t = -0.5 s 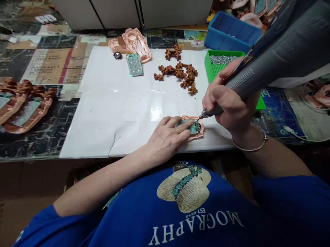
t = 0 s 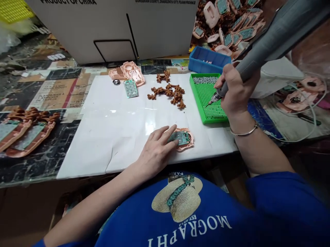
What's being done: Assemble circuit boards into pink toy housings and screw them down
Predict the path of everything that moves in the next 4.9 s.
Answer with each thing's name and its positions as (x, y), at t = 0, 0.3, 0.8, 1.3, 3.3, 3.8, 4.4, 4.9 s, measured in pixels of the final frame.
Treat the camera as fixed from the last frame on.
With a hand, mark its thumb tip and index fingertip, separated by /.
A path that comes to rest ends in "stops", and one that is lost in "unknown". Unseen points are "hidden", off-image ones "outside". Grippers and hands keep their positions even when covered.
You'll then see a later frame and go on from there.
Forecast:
grey electric screwdriver: (268, 45) (256, 48) (254, 49) (237, 91) hidden (214, 98) (251, 84) (251, 84)
pink housing with circuit board: (179, 139) (180, 139) (180, 139) (181, 135) (173, 138) (177, 136) (147, 132) (141, 136)
left hand: (174, 146)/(178, 143) (174, 147)/(178, 142) (175, 147)/(178, 142) (178, 142)/(179, 138) (171, 145)/(172, 140) (171, 146)/(172, 138) (152, 142)/(147, 126) (146, 145)/(140, 128)
right hand: (224, 65)/(234, 70) (219, 68)/(236, 56) (217, 71)/(227, 67) (205, 101)/(213, 84) unknown

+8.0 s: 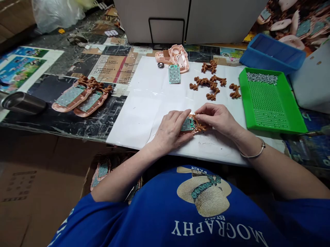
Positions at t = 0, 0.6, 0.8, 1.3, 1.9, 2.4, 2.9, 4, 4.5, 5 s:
pink housing with circuit board: (188, 123) (188, 125) (188, 126) (188, 126) (189, 128) (61, 79) (56, 94) stops
brown antler piece: (199, 123) (200, 125) (200, 125) (201, 126) (201, 123) (83, 77) (74, 78) stops
pink toy housing shell: (179, 57) (179, 57) (179, 57) (179, 57) (179, 57) (179, 57) (179, 57) (202, 55) (199, 104) (180, 105)
green circuit board: (174, 74) (174, 74) (174, 74) (174, 74) (174, 74) (174, 74) (174, 74) (184, 86) (180, 132) (173, 132)
small round black speaker: (161, 65) (161, 65) (161, 65) (161, 65) (161, 65) (161, 65) (161, 65) hidden (177, 121) hidden
left hand: (193, 132)/(191, 112) (193, 134)/(192, 113) (194, 134)/(192, 112) (193, 134)/(193, 113) (193, 138)/(194, 116) (90, 83)/(55, 65) (150, 77)/(148, 63) (208, 52)/(202, 26) (202, 106)/(207, 82) (182, 102)/(182, 76)
right hand: (195, 117)/(196, 117) (197, 119)/(198, 118) (197, 119)/(199, 118) (195, 119)/(197, 120) (197, 126)/(200, 116) (197, 121)/(196, 122) (196, 121)/(195, 122) (206, 108)/(202, 108) (193, 125)/(189, 113) (176, 122)/(175, 118)

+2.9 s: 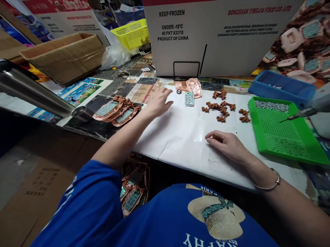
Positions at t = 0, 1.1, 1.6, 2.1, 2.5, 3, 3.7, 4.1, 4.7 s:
pink toy housing shell: (194, 87) (212, 89) (208, 124) (192, 123) (213, 136) (213, 144) (214, 147) (209, 158) (210, 158)
green circuit board: (189, 99) (198, 109) (193, 146) (187, 146) (193, 139) (196, 143) (200, 139) stops
small round black speaker: (179, 91) hidden (190, 137) hidden hidden hidden hidden (221, 150) (220, 158)
left hand: (170, 100)/(170, 91) (217, 87)/(213, 70) (212, 126)/(217, 107) (195, 122)/(197, 102) (219, 136)/(237, 118) (195, 151)/(207, 133) (199, 156)/(209, 153) (200, 170)/(205, 159) (204, 166)/(206, 158)
right hand: (207, 139)/(206, 140) (217, 128)/(213, 128) (204, 142)/(201, 131) (189, 138)/(188, 134) (216, 142)/(214, 138) (223, 149)/(220, 151) (224, 144)/(219, 145) (224, 148)/(219, 149) (223, 157)/(218, 157)

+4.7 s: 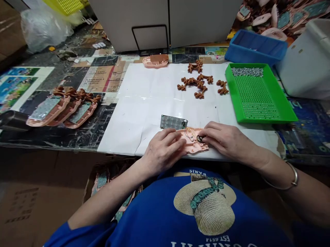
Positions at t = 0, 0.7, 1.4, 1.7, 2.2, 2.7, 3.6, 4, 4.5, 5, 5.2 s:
pink toy housing shell: (191, 141) (190, 140) (185, 137) (187, 136) (197, 141) stops
green circuit board: (174, 123) (174, 123) (186, 111) (212, 116) (220, 119) (223, 122) (224, 128) (216, 132) (210, 130) (207, 131) (205, 130)
left hand: (185, 150)/(186, 142) (193, 158)/(194, 147) (203, 163)/(209, 144) (204, 164)/(208, 147) (201, 134)/(196, 132) (201, 136)/(199, 134) (203, 142)/(202, 139) (202, 144)/(199, 144) (202, 147)/(200, 145) (200, 149)/(200, 146) (200, 150)/(199, 146)
right hand: (203, 137)/(198, 138) (204, 137)/(198, 139) (191, 112)/(200, 119) (211, 119)/(210, 123) (217, 123)/(215, 124) (220, 124)/(219, 123) (221, 130)/(219, 127) (216, 132)/(211, 130) (209, 130)/(209, 132) stops

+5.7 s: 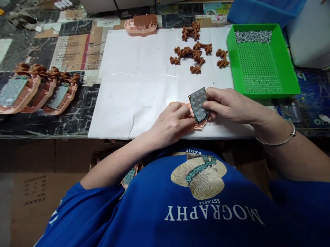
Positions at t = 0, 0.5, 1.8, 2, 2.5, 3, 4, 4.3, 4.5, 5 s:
grey electric screwdriver: (318, 45) (318, 45) (318, 45) (318, 45) (318, 45) outside outside outside outside outside
pink toy housing shell: (192, 118) (194, 119) (190, 120) (190, 120) (193, 119) (200, 119) (213, 115) stops
green circuit board: (199, 105) (196, 102) (190, 119) (191, 119) (194, 117) (198, 117) (212, 114) stops
left hand: (196, 127)/(197, 122) (196, 126)/(197, 121) (191, 131)/(183, 97) (191, 130)/(183, 97) (193, 129)/(192, 120) (194, 127)/(196, 122) (211, 121)/(205, 122) (210, 122)/(204, 124) (209, 122)/(207, 126) (211, 122)/(208, 126)
right hand: (203, 105)/(209, 107) (200, 102)/(205, 105) (193, 125)/(186, 115) (192, 124)/(187, 115) (190, 123)/(188, 113) unknown

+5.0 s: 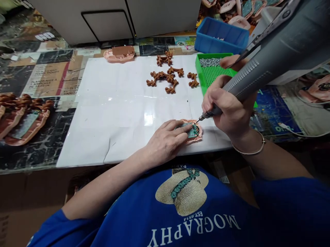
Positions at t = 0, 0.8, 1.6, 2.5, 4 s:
grey electric screwdriver: (268, 62) (260, 64) (254, 65) (301, 2) (221, 91)
pink toy housing shell: (188, 132) (188, 132) (188, 130) (186, 133) (175, 134)
green circuit board: (189, 130) (188, 130) (188, 130) (185, 132) (174, 133)
left hand: (186, 139)/(185, 142) (186, 139)/(185, 143) (187, 139)/(187, 141) (173, 140)/(175, 132) (178, 140)/(179, 131)
right hand: (208, 91)/(222, 65) (203, 95)/(211, 59) (197, 101)/(207, 85) (240, 43)/(252, 38) (161, 124)/(171, 96)

